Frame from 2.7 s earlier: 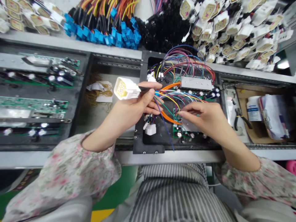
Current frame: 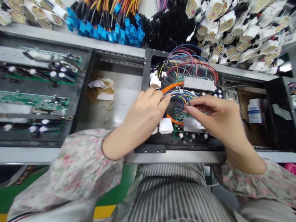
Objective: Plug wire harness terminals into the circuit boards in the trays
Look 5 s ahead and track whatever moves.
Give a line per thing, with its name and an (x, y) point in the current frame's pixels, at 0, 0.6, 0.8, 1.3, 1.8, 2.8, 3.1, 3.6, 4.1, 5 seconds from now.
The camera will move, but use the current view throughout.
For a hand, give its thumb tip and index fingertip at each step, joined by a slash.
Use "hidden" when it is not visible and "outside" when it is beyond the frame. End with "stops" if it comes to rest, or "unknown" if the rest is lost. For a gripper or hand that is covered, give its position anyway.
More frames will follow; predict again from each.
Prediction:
wire harness with white and yellow connector: (166, 122) (164, 128) (164, 128) (158, 137) stops
wire harness with blue connector: hidden hidden hidden hidden hidden (143, 111) (141, 110) (143, 111) (150, 111) (159, 106)
left hand: (162, 105)/(167, 97) (163, 111)/(167, 101) (164, 112)/(161, 113) (153, 77)/(147, 82) (135, 6)/(134, 16) (177, 119)/(174, 106) (175, 113)/(171, 101) (177, 112)/(178, 103) (182, 105)/(186, 94) (195, 101)/(194, 93)
right hand: (186, 108)/(185, 109) (183, 108)/(179, 110) (183, 110)/(180, 112) (236, 99)/(230, 104) (244, 102)/(241, 102) (195, 111)/(191, 114) (187, 112)/(183, 115) (203, 135)/(205, 142) (227, 119)/(229, 121) (241, 121)/(241, 121)

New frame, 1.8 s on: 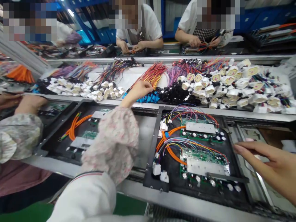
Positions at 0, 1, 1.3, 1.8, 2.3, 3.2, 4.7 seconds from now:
wire harness with blue connector: hidden (154, 149) (154, 147) (155, 149) (160, 148) (166, 146) (163, 145)
left hand: (153, 91)/(153, 93) (172, 158)/(173, 147) (172, 153)/(172, 142) (173, 153)/(176, 145) (179, 147)/(183, 137) (187, 145)/(188, 138) (163, 148)/(174, 136)
right hand: (236, 147)/(234, 146) (194, 152)/(192, 153) (190, 151)/(187, 154) (205, 178)/(209, 186) (237, 162)/(241, 165) (251, 166)/(252, 168) (239, 159)/(240, 162)

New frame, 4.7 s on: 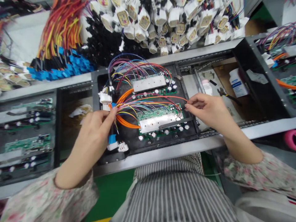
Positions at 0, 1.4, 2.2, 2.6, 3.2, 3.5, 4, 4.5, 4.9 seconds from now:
wire harness with blue connector: (114, 120) (110, 138) stops
purple wire harness with black connectors: hidden outside (104, 113) (95, 115) (106, 108) (107, 108) (104, 109) (105, 110) (107, 112)
left hand: (111, 124)/(119, 107) outside (116, 112)/(118, 113) (109, 114)/(111, 113) (112, 109)/(117, 101) (113, 108)/(118, 101) (112, 107)/(117, 103) (111, 107)/(117, 104) (112, 110)/(119, 108)

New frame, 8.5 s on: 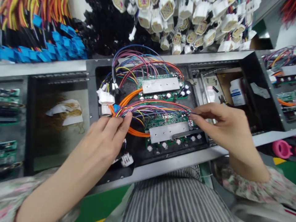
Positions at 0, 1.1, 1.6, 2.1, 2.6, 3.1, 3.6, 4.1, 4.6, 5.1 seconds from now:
purple wire harness with black connectors: (124, 115) (2, 139) stops
black tray with two circuit boards: (149, 112) (117, 117) (81, 121) (74, 123) (67, 124) stops
black tray with two circuit boards: (283, 83) (286, 83) outside (233, 108) (199, 112) (187, 109) stops
multicolored wire harness with white rectangular connectors: hidden hidden hidden hidden (237, 24) hidden (190, 139) (167, 124) (158, 109) (153, 111)
left hand: (115, 135)/(130, 116) (88, 168)/(70, 159) unknown
right hand: (195, 115)/(195, 117) (262, 114)/(270, 109) (258, 113)/(261, 108) (204, 141)/(191, 132) (237, 20)/(232, 23) unknown

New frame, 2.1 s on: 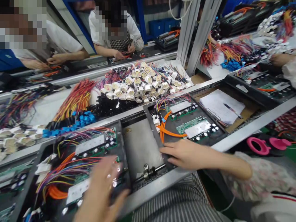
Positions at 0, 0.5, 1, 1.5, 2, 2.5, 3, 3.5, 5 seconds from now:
black tray with two circuit boards: (184, 125) (166, 135) (155, 135) stops
multicolored wire harness with white rectangular connectors: hidden (171, 82) (156, 104) (146, 154) (140, 150) (132, 142) (129, 143) (129, 141) (127, 139)
right hand: (169, 155)/(162, 151) (169, 81)/(169, 82) (149, 91)/(158, 95) (174, 155)/(181, 161) (166, 120)/(161, 121) (158, 147)/(164, 150) (164, 128)/(165, 129) (163, 129)/(165, 131) (159, 142)/(158, 141)

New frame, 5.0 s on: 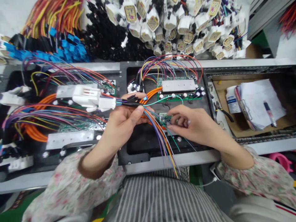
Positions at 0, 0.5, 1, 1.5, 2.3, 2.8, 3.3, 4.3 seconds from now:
multicolored wire harness with white rectangular connectors: (129, 102) (131, 104) (132, 105) (132, 103) (132, 103) (132, 103) (135, 103) (138, 105)
right hand: (172, 121)/(171, 119) (197, 108)/(199, 111) (194, 108)/(199, 112) (195, 108)/(194, 110) (198, 109)/(197, 112) (199, 110)/(198, 113) (187, 112)/(191, 115) (170, 115)/(173, 119)

